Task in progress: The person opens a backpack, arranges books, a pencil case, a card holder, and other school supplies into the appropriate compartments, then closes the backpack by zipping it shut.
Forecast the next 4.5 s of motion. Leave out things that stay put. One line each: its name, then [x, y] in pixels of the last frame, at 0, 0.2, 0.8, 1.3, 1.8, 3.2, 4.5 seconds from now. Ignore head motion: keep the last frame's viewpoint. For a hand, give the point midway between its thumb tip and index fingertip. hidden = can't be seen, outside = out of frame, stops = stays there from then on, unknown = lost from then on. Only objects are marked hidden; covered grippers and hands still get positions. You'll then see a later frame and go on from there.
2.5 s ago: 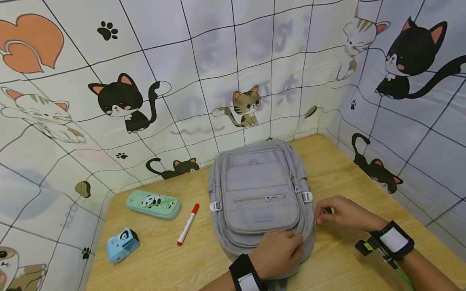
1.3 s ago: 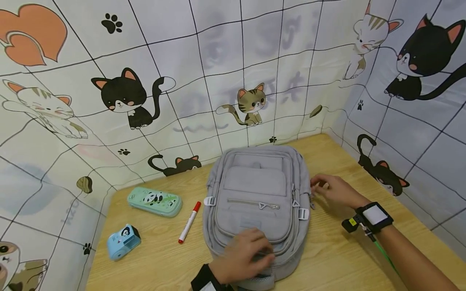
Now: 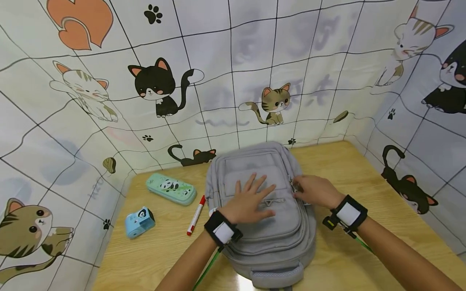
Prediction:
left hand: [276, 200] [287, 202] unknown
right hand: [297, 188] [298, 190] [309, 207] [316, 232] [312, 218] [309, 210] [309, 208]

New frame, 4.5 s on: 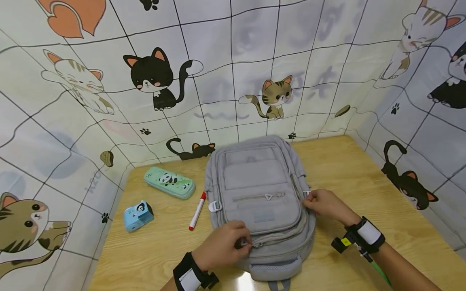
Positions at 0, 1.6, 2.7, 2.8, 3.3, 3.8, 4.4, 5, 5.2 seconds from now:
gray backpack: [259, 205] [275, 201] stops
right hand: [309, 204] [307, 177] [316, 225] [317, 224] [318, 220] [320, 220] [322, 220] [319, 222] [316, 200]

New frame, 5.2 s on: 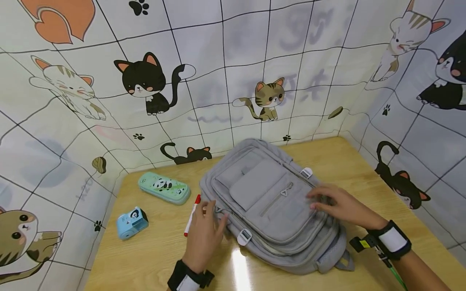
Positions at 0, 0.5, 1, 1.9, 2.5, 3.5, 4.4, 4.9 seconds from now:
gray backpack: [271, 205] [267, 208] [261, 210] [262, 212] [261, 213] [262, 209] stops
green panda pencil case: [165, 188] [165, 188] [165, 188] [165, 188] [166, 190] [168, 182] [267, 197] [249, 183]
left hand: [226, 210] [238, 218] [228, 206] [240, 188] [176, 171] [169, 184] [271, 200] [261, 179]
right hand: [312, 202] [304, 191] [297, 215] [286, 187] [274, 153] [272, 151] [271, 144] [270, 146]

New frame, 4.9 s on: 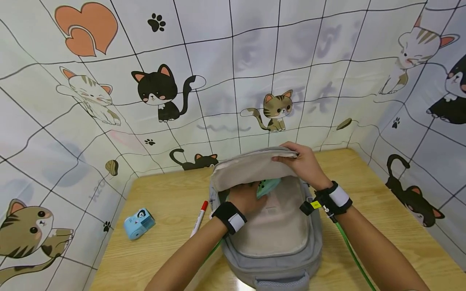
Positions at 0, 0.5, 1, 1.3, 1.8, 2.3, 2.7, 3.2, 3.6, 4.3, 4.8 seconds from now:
blue pencil sharpener: [139, 223] [139, 223] [139, 223] [139, 223] [139, 223] [145, 220] [145, 216] [162, 191] [275, 215] [281, 194] [282, 191]
left hand: [267, 188] [260, 209] [263, 194] [264, 190] [204, 202] [156, 216] [150, 216] [171, 191] [278, 217] [290, 196] [289, 197]

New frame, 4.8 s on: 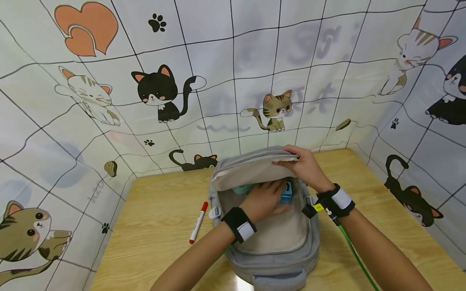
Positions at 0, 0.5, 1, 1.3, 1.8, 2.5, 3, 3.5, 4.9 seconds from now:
left hand: [290, 197] [216, 214] [218, 188] [222, 192] [220, 194] [221, 204] [221, 216] [218, 215] [223, 240]
right hand: [278, 159] [290, 199] [301, 226] [283, 212] [222, 186] [221, 191] [221, 192] [222, 208] [222, 207]

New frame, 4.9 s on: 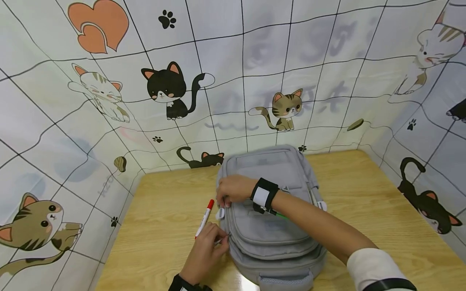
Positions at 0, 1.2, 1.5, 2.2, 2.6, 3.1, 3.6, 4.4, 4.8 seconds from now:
left hand: [228, 239] [246, 257] [254, 256] [256, 251] [258, 255] [256, 254] [255, 254] [252, 244] [245, 237]
right hand: [228, 206] [227, 203] [226, 203] [258, 256] [266, 260] [287, 259] [302, 254] [313, 173] [318, 188]

